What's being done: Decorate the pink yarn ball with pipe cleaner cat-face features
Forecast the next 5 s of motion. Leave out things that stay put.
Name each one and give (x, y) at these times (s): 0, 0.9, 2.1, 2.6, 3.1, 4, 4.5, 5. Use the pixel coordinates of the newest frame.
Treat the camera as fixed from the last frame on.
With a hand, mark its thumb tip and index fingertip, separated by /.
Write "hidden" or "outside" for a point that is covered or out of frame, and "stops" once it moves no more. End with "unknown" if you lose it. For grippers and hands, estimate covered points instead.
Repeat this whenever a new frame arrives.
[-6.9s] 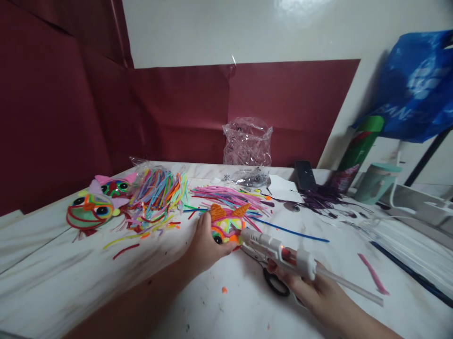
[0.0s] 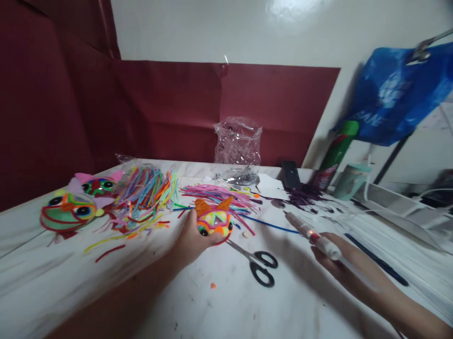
white hot glue gun: (317, 243) (326, 263) stops
right hand: (313, 251)/(312, 251) (246, 232)/(247, 236) (221, 223)/(230, 230) (222, 224)/(231, 230) (222, 223)/(229, 226) (223, 228)/(223, 230) (241, 210)/(240, 215) (230, 232)/(227, 233)

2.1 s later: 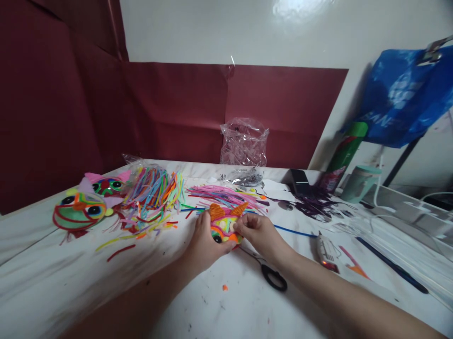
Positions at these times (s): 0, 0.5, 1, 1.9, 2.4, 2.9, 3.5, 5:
right hand: (232, 224)/(241, 231) (232, 225)/(241, 231) (232, 224)/(239, 227) (232, 229)/(233, 231) (252, 211)/(251, 216) (241, 233)/(238, 234) (241, 232)/(238, 232) (237, 246)/(237, 222)

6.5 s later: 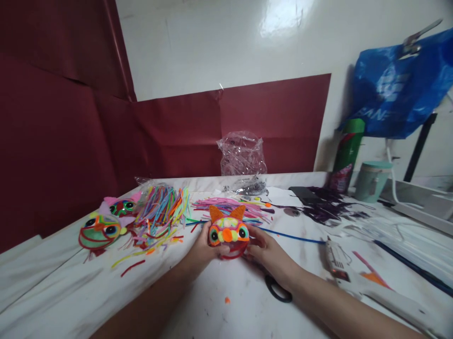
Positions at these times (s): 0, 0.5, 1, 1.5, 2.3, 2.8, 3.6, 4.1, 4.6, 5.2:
pipe cleaner cat-face ball with orange ears: (229, 234) (226, 231) (231, 236) (232, 239) (233, 236) (233, 235) (231, 245) stops
left hand: (230, 249)/(220, 222) (226, 244)/(218, 221) (232, 253)/(222, 222) (236, 259)/(220, 222) (232, 252)/(222, 221) (231, 249)/(224, 223) (230, 246)/(223, 223) (235, 253)/(223, 222) stops
right hand: (244, 249)/(237, 227) (259, 234)/(261, 241) (235, 251)/(237, 226) (236, 253)/(240, 223) (236, 253)/(238, 227) (237, 250)/(237, 230) (234, 263)/(239, 224) (235, 266)/(238, 228) unknown

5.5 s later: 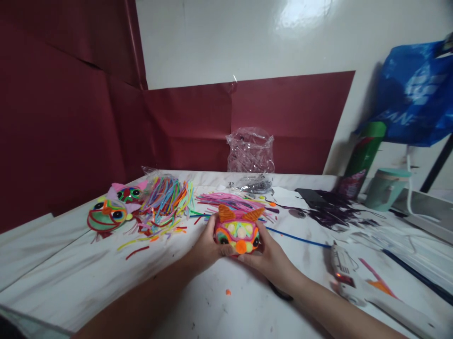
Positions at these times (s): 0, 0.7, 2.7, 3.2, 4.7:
pipe cleaner cat-face ball with orange ears: (238, 234) (236, 233) (224, 224) (239, 233) (241, 236)
left hand: (234, 252)/(230, 214) (237, 260)/(225, 215) (225, 242)/(217, 214) (236, 258)/(228, 216) (241, 258)/(226, 215)
right hand: (237, 253)/(244, 221) (238, 256)/(241, 220) (318, 251)/(309, 237) (244, 255)/(249, 219) (245, 256)/(249, 223)

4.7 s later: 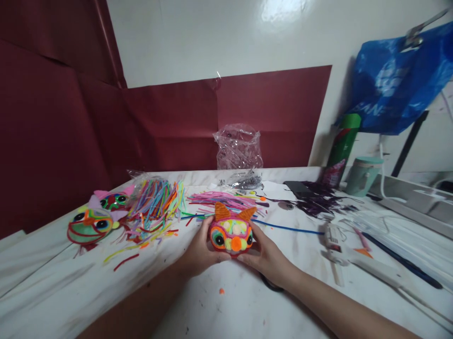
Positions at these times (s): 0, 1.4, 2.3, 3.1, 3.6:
left hand: (232, 257)/(217, 215) (229, 254)/(215, 213) (228, 247)/(222, 221) (229, 247)/(223, 224) (227, 246)/(222, 220)

